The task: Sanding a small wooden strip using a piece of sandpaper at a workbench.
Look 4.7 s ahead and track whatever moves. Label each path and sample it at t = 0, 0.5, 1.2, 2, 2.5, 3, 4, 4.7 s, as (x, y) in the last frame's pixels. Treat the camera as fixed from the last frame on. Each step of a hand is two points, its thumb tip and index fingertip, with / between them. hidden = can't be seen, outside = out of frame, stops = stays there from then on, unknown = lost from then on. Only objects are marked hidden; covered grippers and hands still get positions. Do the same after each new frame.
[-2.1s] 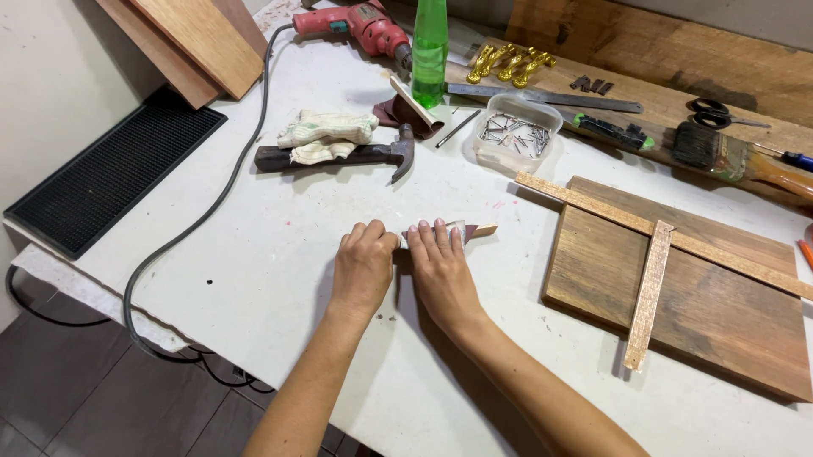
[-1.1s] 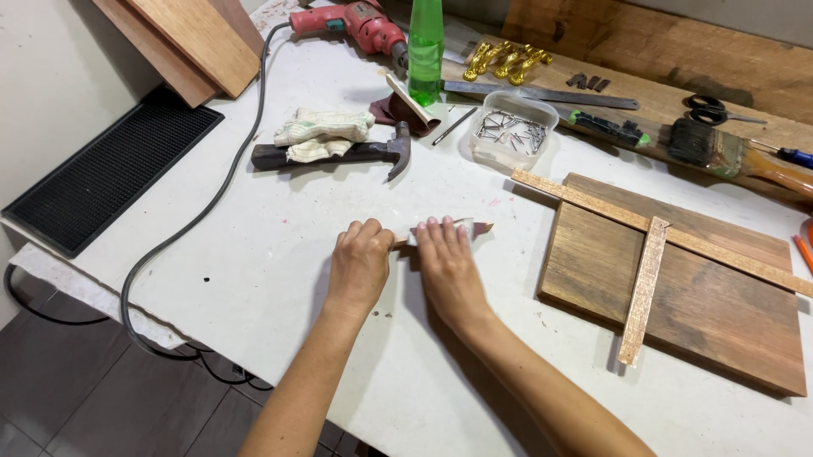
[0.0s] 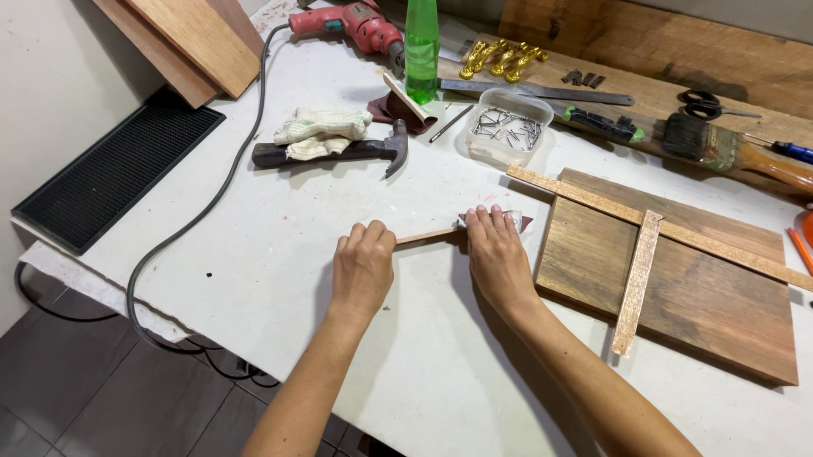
small wooden strip: (427, 235) (424, 244) (425, 238) (422, 239) (423, 239) (425, 238) (406, 249) (407, 245)
folded sandpaper with white printed backing: (495, 222) (440, 235) (476, 226) (454, 230) (471, 227) (492, 224) (435, 244) (366, 245)
left hand: (376, 243)/(385, 255) (391, 248)/(392, 251) (383, 253)/(390, 259) (388, 250)/(390, 257) (388, 253)/(391, 258) (386, 252)/(392, 257) (412, 269)/(430, 215) (371, 262)/(357, 244)
right hand: (483, 233)/(473, 211) (424, 261)/(413, 232) (462, 243)/(454, 218) (435, 252)/(427, 222) (460, 242)/(444, 217) (478, 239)/(468, 213) (442, 261)/(441, 216) (442, 249)/(421, 227)

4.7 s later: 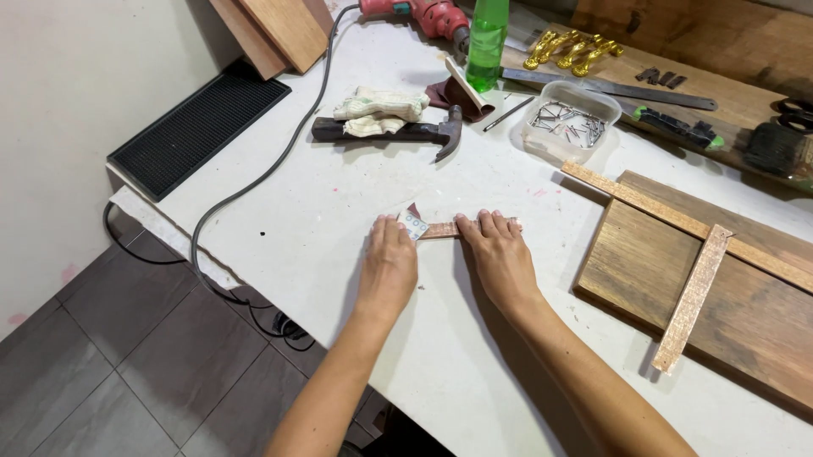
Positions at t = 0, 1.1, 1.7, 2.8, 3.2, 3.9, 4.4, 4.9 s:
small wooden strip: (447, 230) (442, 231) (477, 249) (672, 309) (727, 329) (805, 362) outside outside
folded sandpaper with white printed backing: (408, 225) (394, 222) (451, 238) (642, 286) (694, 298) outside outside outside
left hand: (410, 242)/(399, 224) (398, 241)/(401, 220) (461, 264)/(467, 238) (640, 316)/(662, 295) (684, 324)/(713, 308) outside outside outside
right hand: (482, 238)/(463, 214) (473, 230)/(466, 223) (495, 256)/(483, 241) (687, 327)/(689, 306) (742, 347)/(747, 334) outside outside outside

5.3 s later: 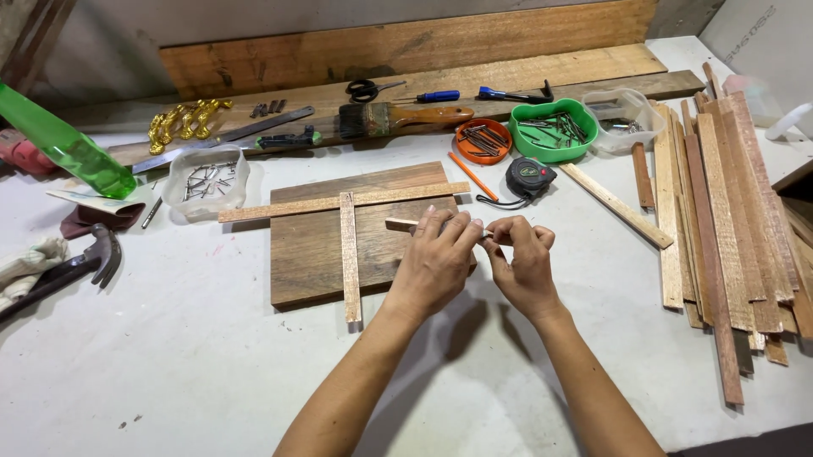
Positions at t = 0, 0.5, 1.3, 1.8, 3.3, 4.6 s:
small wooden strip: (462, 230) (491, 227) (549, 221) (581, 217) (551, 223) (601, 218)
folded sandpaper with white printed backing: (465, 228) (495, 226) (496, 220) (510, 240) (557, 233) (597, 224)
left hand: (468, 251)/(478, 222) (499, 240)/(508, 216) (498, 233)/(494, 216) (494, 223)/(496, 216) (484, 220)/(501, 209) (537, 224)/(530, 226)
right hand: (483, 243)/(493, 238) (513, 238)/(525, 230) (515, 246)/(506, 209) (527, 240)/(522, 212) (583, 237)/(568, 206) (618, 231)/(603, 202)

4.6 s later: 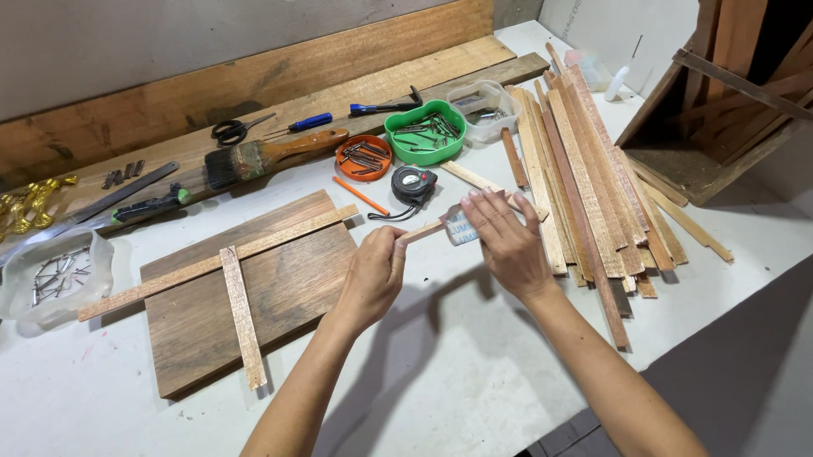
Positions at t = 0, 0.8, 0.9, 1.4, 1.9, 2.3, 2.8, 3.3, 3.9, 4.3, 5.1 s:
small wooden strip: (460, 220) (500, 221) (497, 221) (524, 222) (533, 226) (532, 228) (512, 227) (481, 222) (449, 231) (424, 233) (353, 249)
folded sandpaper with white printed backing: (465, 223) (488, 225) (518, 222) (522, 228) (519, 230) (515, 230) (520, 225) (524, 213) (461, 229) (458, 220) (349, 250)
left hand: (405, 240)/(402, 241) (452, 233)/(445, 230) (449, 234)/(443, 228) (479, 236)/(479, 216) (487, 238)/(488, 220) (486, 238)/(487, 219) (469, 239)/(468, 220) (430, 242)/(428, 223) (404, 252)/(401, 229) (379, 257)/(374, 237) (314, 279)/(305, 261)
right hand: (485, 225)/(463, 203) (493, 230)/(471, 209) (525, 228)/(500, 207) (532, 236)/(509, 214) (528, 240)/(507, 214) (521, 238)/(501, 214) (524, 232)/(504, 210) (528, 227)/(507, 201) (465, 234)/(441, 210) (460, 235)/(436, 209) (353, 267)/(326, 244)

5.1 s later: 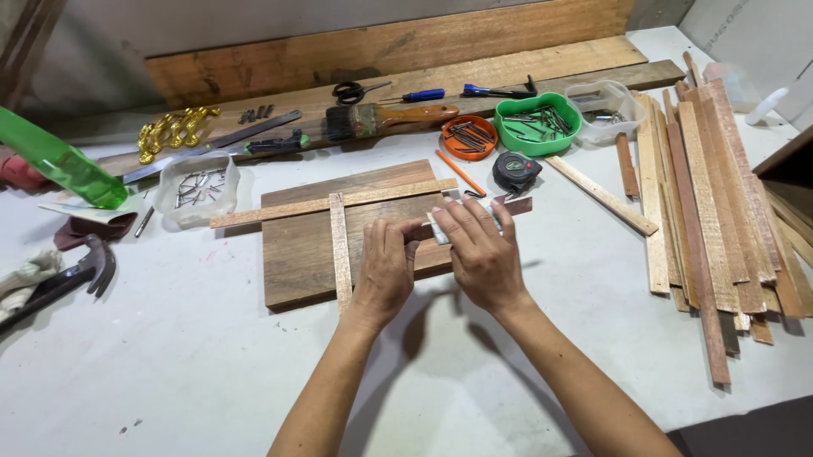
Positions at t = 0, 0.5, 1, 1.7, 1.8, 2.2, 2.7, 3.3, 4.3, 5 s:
small wooden strip: (462, 220) (410, 228) (372, 230) (306, 245) (302, 245) (290, 246) (275, 249) (265, 253) (210, 274) (182, 290)
folded sandpaper with white printed backing: (457, 221) (404, 226) (370, 227) (304, 240) (299, 240) (298, 238) (271, 246) (211, 261) (134, 296) (147, 307)
left hand: (418, 240)/(416, 221) (364, 253)/(360, 232) (331, 258)/(323, 236) (290, 266)/(287, 244) (286, 264)/(284, 246) (310, 274)/(305, 248) (276, 267)/(277, 254) (223, 277)/(222, 252) (157, 301)/(156, 279) (161, 306)/(164, 287)
right hand: (456, 238)/(437, 210) (402, 244)/(380, 217) (363, 241)/(341, 220) (327, 255)/(313, 198) (323, 255)/(309, 198) (319, 255)/(302, 196) (300, 258)/(283, 209) (286, 264)/(277, 239) (245, 278)/(237, 256) (190, 287)/(193, 281)

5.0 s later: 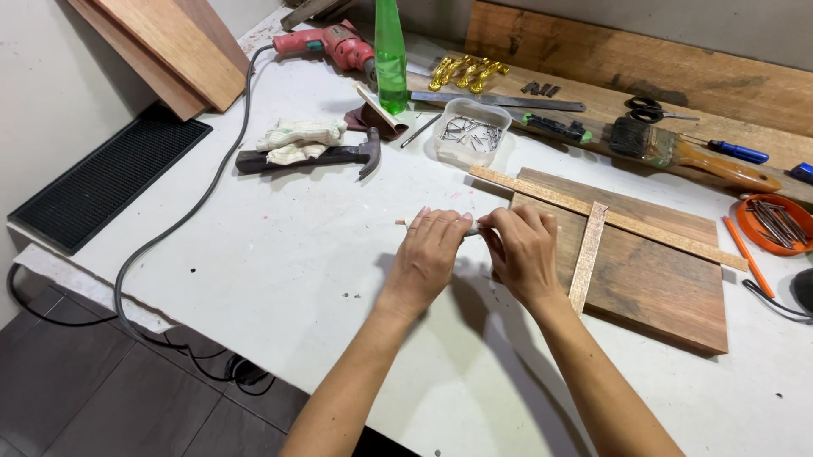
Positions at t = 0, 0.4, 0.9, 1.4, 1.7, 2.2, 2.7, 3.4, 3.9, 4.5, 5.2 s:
small wooden strip: (473, 227) (455, 227) (434, 230) (428, 230) (431, 231) (415, 233) (403, 232) (383, 231) (366, 234) (352, 232) (331, 230)
folded sandpaper with white printed backing: (446, 226) (428, 226) (412, 231) (400, 229) (380, 231) (390, 234) (379, 231) (320, 238) (321, 238) (308, 239) (249, 258)
left hand: (456, 232)/(466, 218) (436, 236)/(445, 218) (418, 239)/(426, 224) (412, 236)/(419, 222) (395, 236)/(402, 225) (394, 239)/(404, 229) (392, 242)/(398, 228) (338, 241)/(343, 231) (333, 252)/(341, 235) (319, 252)/(327, 240) (266, 261)/(267, 252)
right hand: (479, 229)/(486, 225) (457, 222)/(466, 223) (442, 234)/(446, 211) (436, 239)/(440, 217) (438, 238)/(444, 219) (425, 240)/(429, 221) (416, 240)/(416, 220) (402, 230)/(397, 227) (372, 231)/(368, 229) (357, 248)/(350, 232) (344, 241)/(329, 224)

